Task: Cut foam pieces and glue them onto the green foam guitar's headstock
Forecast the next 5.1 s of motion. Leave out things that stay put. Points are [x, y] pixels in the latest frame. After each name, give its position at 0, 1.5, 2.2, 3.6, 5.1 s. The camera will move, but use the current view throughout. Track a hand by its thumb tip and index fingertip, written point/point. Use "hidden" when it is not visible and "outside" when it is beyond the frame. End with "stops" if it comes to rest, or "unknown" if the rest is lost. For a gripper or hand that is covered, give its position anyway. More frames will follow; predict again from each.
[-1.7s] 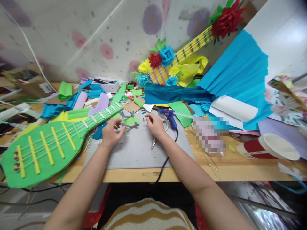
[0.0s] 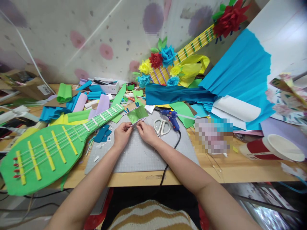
green foam and cardboard headstock piece: [137, 115] [136, 115] [136, 114] [139, 108] [137, 105]
left hand: [133, 127]/[131, 128] [133, 126]/[131, 127] [134, 126]/[131, 127] [138, 119]/[136, 118] [138, 119]/[136, 118]
right hand: [138, 127]/[137, 127] [137, 128]/[135, 128] [137, 128]/[135, 128] [141, 120]/[138, 121] [140, 118]/[139, 119]

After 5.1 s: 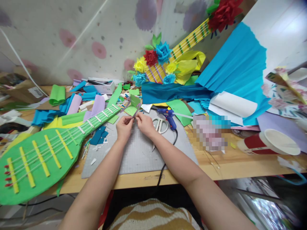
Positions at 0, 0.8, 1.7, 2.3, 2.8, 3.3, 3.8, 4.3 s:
green foam and cardboard headstock piece: [133, 105] [135, 106] [133, 106] [137, 107] [129, 106] [135, 108] [125, 108] [126, 108]
left hand: [134, 119]/[132, 119] [135, 120]/[134, 119] [132, 119]/[130, 119] [133, 121]/[133, 119] [129, 119]/[128, 119] [133, 121]/[132, 120] [125, 120]/[123, 120] [125, 121]/[123, 120]
right hand: [137, 118]/[136, 120] [136, 120]/[137, 121] [134, 120]/[136, 120] [135, 121]/[135, 121] [134, 123]/[135, 124] [135, 121]/[135, 124] [144, 120]/[142, 119] [145, 127]/[146, 126]

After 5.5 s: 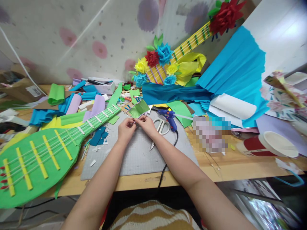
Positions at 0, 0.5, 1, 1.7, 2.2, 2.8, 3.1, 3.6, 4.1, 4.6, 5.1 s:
green foam and cardboard headstock piece: [139, 109] [135, 110] [126, 111] [129, 111] stops
left hand: [136, 124]/[135, 124] [136, 119]/[133, 119] [130, 118]/[128, 118] [132, 119]/[129, 122] [133, 119]/[128, 122] [133, 120]/[129, 122] [133, 120]/[130, 122] [134, 121]/[131, 121] stops

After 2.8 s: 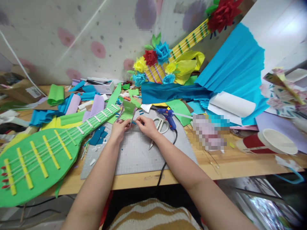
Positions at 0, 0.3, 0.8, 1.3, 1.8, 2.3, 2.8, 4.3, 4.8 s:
left hand: [132, 119]/[128, 121] [132, 119]/[128, 121] [133, 121]/[130, 120] [132, 120]/[129, 118] [133, 120]/[131, 119] [133, 120]/[130, 119] [133, 120]/[129, 118] [134, 119]/[131, 120] [125, 118]/[118, 116]

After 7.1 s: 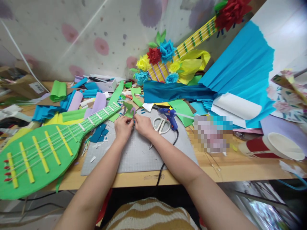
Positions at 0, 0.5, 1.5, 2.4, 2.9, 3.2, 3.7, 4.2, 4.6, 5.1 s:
green foam and cardboard headstock piece: [128, 111] [131, 111] [132, 112] [132, 113] [135, 112] [134, 111] [131, 112] stops
left hand: [132, 120]/[132, 122] [133, 120]/[133, 122] [134, 121]/[134, 122] [124, 117]/[126, 117] [138, 119]/[134, 115] [136, 115]/[134, 113] [133, 117]/[131, 114] [135, 117]/[135, 117] stops
right hand: [136, 120]/[134, 120] [136, 120]/[135, 122] [137, 120]/[136, 122] [143, 115]/[142, 112] [143, 119]/[141, 114] [145, 118]/[142, 113] [143, 113]/[139, 113] [149, 121]/[147, 120] [142, 121]/[140, 121] [139, 121]/[138, 122]

